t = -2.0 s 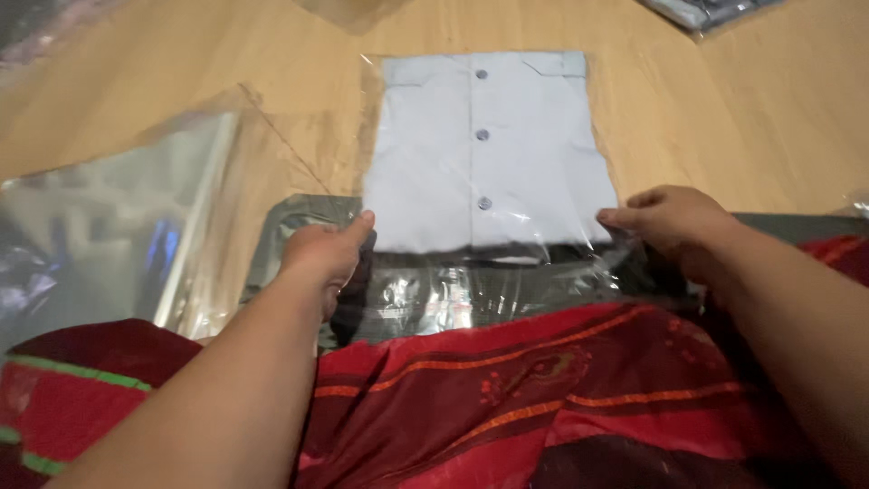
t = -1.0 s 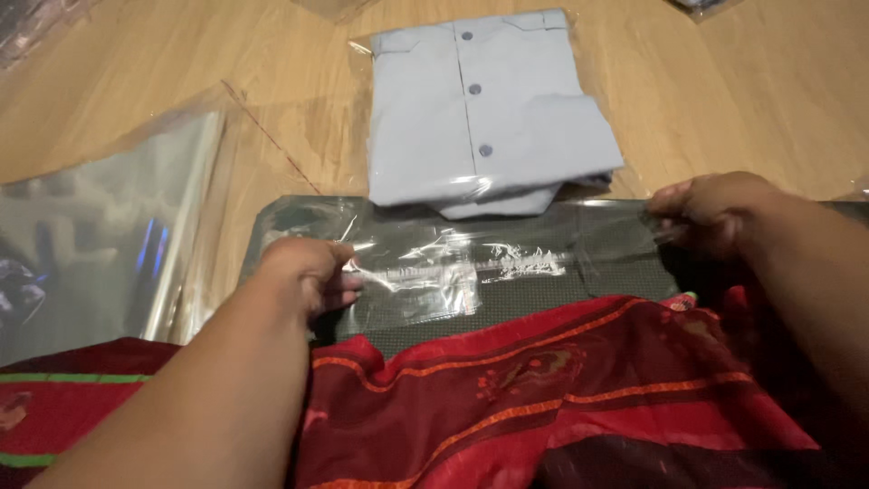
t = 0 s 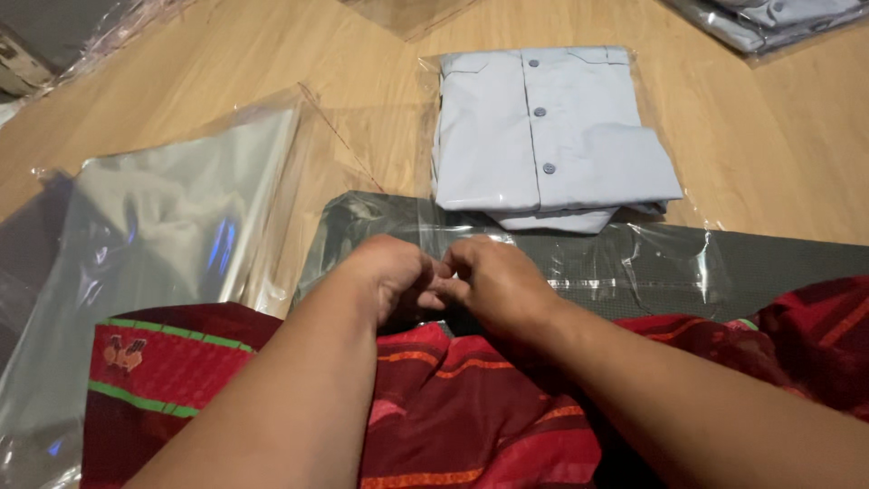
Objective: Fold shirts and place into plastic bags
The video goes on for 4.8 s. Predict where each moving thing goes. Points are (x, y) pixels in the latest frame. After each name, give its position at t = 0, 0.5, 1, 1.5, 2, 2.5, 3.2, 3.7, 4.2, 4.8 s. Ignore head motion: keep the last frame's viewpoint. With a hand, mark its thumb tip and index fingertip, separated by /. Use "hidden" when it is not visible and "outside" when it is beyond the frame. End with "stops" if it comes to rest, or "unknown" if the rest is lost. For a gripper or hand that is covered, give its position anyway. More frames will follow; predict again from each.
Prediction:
thin adhesive backing strip: hidden hidden hidden hidden hidden hidden hidden (571, 283) (575, 284) (475, 276)
left hand: (433, 276)/(449, 275) (429, 278)/(439, 277) (426, 275)/(431, 279) (436, 279)/(435, 281) (413, 275)/(423, 257) (424, 261)/(433, 261) (416, 255)/(431, 261) (424, 252)/(437, 267) (411, 260)/(421, 270) (412, 267)/(415, 284)
right hand: (442, 282)/(446, 278) (441, 266)/(443, 267) (430, 296)/(435, 288) (440, 271)/(442, 272) (458, 260)/(451, 250) (438, 256)/(438, 258) (426, 260)/(435, 261) (414, 264)/(432, 268) (414, 276)/(429, 269) (478, 260)/(489, 268)

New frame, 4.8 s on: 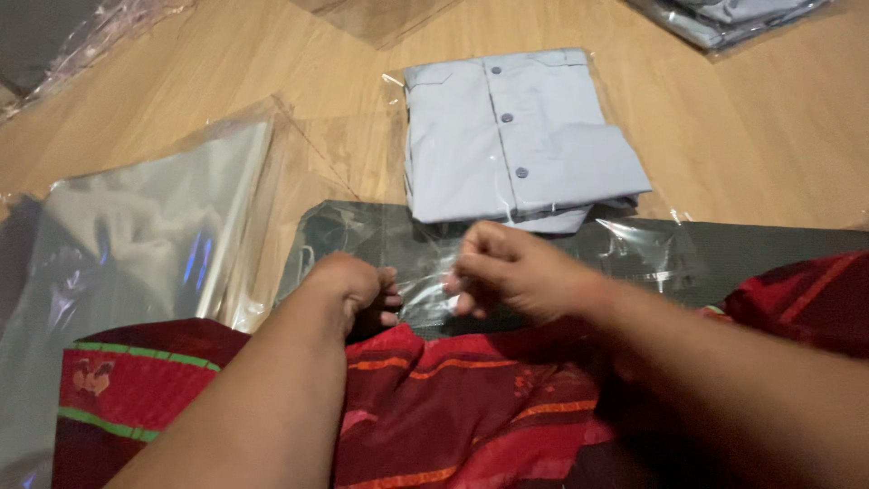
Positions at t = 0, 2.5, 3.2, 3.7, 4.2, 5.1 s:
light blue folded shirt in clear plastic bag: (517, 147) (492, 160) (511, 157) stops
left hand: (396, 273)/(400, 289) (355, 270)/(351, 286) (384, 282)/(424, 235) (384, 291)/(413, 277) (357, 303)/(417, 257) (387, 281)/(400, 272)
right hand: (457, 262)/(468, 270) outside (676, 227)/(661, 205) (660, 239)/(670, 239) (733, 251)/(742, 262) (682, 259)/(652, 241)

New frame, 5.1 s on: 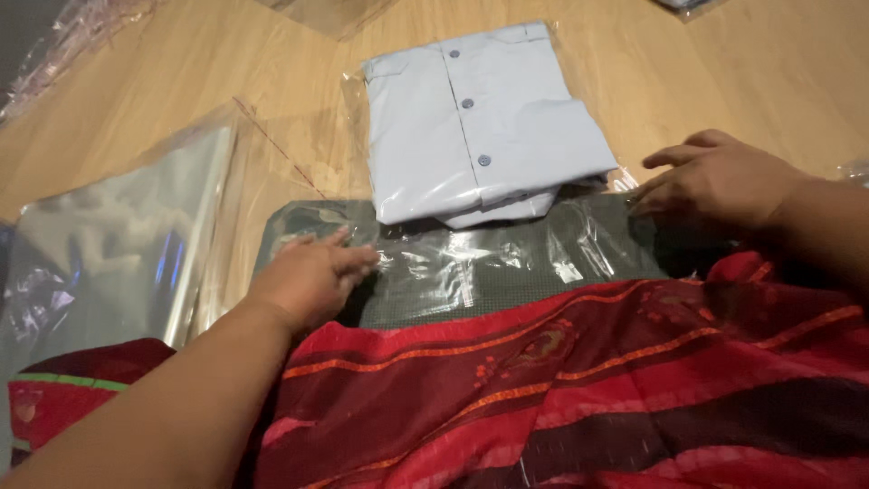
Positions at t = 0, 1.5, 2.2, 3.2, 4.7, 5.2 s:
left hand: (361, 269)/(376, 260) (348, 248)/(354, 250) (351, 248)/(356, 252) (354, 249)/(358, 254) (336, 197)/(345, 222) (357, 218)/(352, 239)
right hand: (664, 223)/(632, 208) (701, 150)/(710, 160) (660, 191)/(670, 202) (663, 245)/(636, 166) (631, 152)/(632, 178) (615, 178)/(641, 208)

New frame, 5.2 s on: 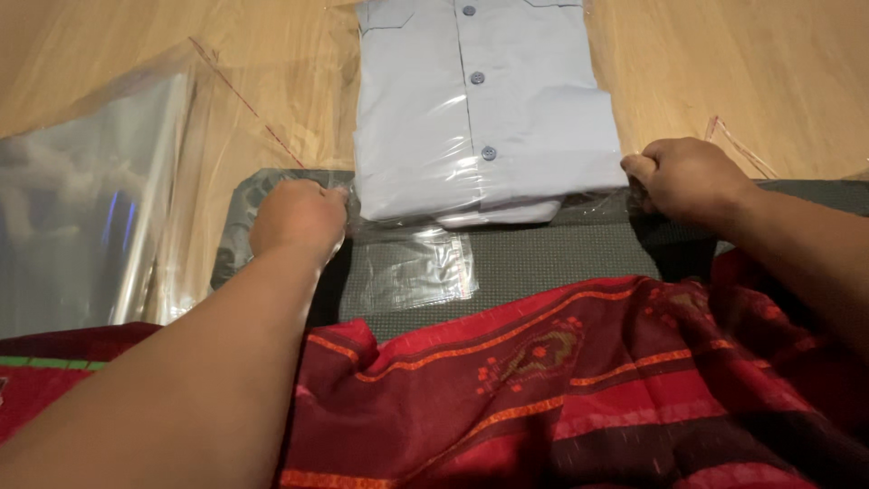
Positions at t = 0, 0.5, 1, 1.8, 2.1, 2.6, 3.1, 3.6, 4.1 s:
light blue folded shirt in clear plastic bag: (482, 111) (483, 112) (486, 103) (459, 50) (429, 144) (477, 148) (474, 152) (497, 154) (513, 145)
left hand: (338, 191)/(331, 215) (382, 169)/(366, 127) (510, 236)/(475, 148) (432, 58)/(451, 40) (375, 201)/(392, 217) (431, 206)/(442, 239) (358, 217)/(364, 224) (395, 210)/(405, 219) (409, 178)/(416, 202)
right hand: (627, 159)/(651, 193) (637, 173)/(664, 180) (636, 148)/(655, 183) (584, 139)/(560, 190) (552, 186)/(559, 197) (575, 165)/(569, 181) (561, 182)/(576, 192) (585, 162)/(583, 179) (604, 167)/(600, 157)

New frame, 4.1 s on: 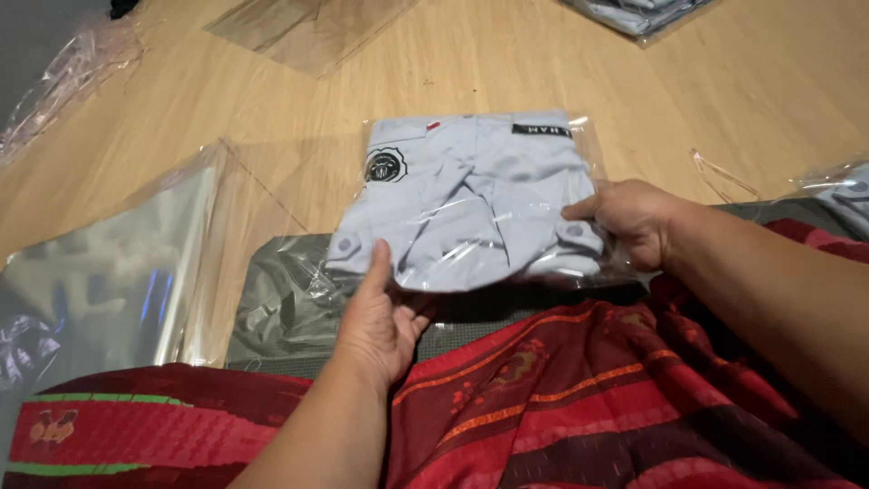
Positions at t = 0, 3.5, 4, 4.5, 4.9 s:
light blue folded shirt in clear plastic bag: (468, 201) outside stops
light blue shirt with WARI name tag: hidden hidden outside (530, 168) (471, 231)
left hand: (384, 234)/(399, 253) outside (847, 204)/(847, 167) (411, 175)/(388, 162) (361, 260)/(365, 285)
right hand: (556, 211)/(556, 202) outside outside (659, 223)/(675, 183) (578, 287)/(599, 266)

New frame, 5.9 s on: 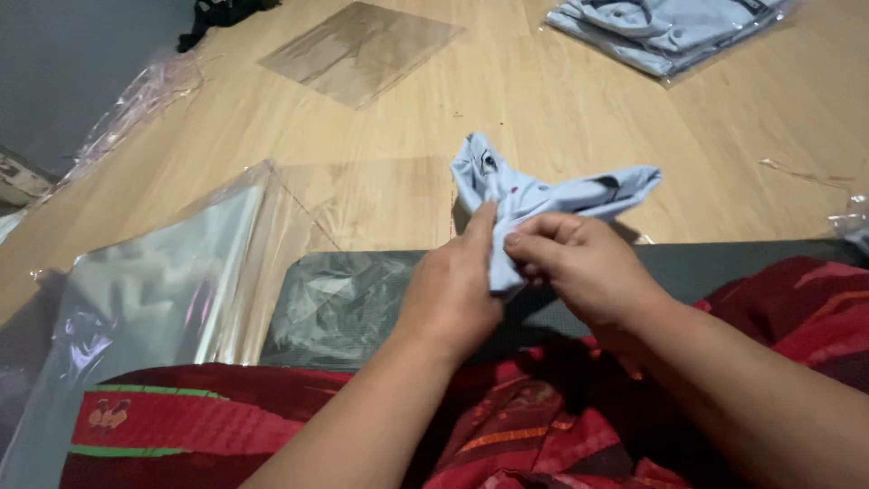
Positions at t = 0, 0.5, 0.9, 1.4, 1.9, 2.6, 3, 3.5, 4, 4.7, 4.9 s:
light blue shirt with WARI name tag: (530, 211) (504, 281) (579, 206) (562, 276) (562, 253) (513, 259) (517, 272) (518, 282) (527, 261) (547, 168) (593, 208)
empty clear plastic bag: (367, 244) (367, 244) (367, 244) (362, 239) (399, 250) (372, 259) (372, 259) (372, 259) (372, 259) (372, 259) (384, 262)
left hand: (513, 303)/(497, 214) (431, 289)/(450, 258) (359, 277)/(326, 248) (289, 263)/(294, 267) (395, 260)/(363, 237) (525, 288)/(490, 234) (504, 291)/(507, 266) (516, 283)/(523, 267) (487, 299)/(473, 273) (399, 292)/(375, 249) (396, 306)/(401, 288)
right hand: (504, 246)/(503, 245) (505, 337)/(475, 255) (558, 183)/(573, 179) (542, 218)/(561, 220) (567, 190)/(588, 208) (537, 283)/(518, 261) (533, 286)/(493, 193) (515, 266)/(485, 213) (527, 279)/(532, 273) (604, 192)/(597, 190) (601, 168)/(606, 174)

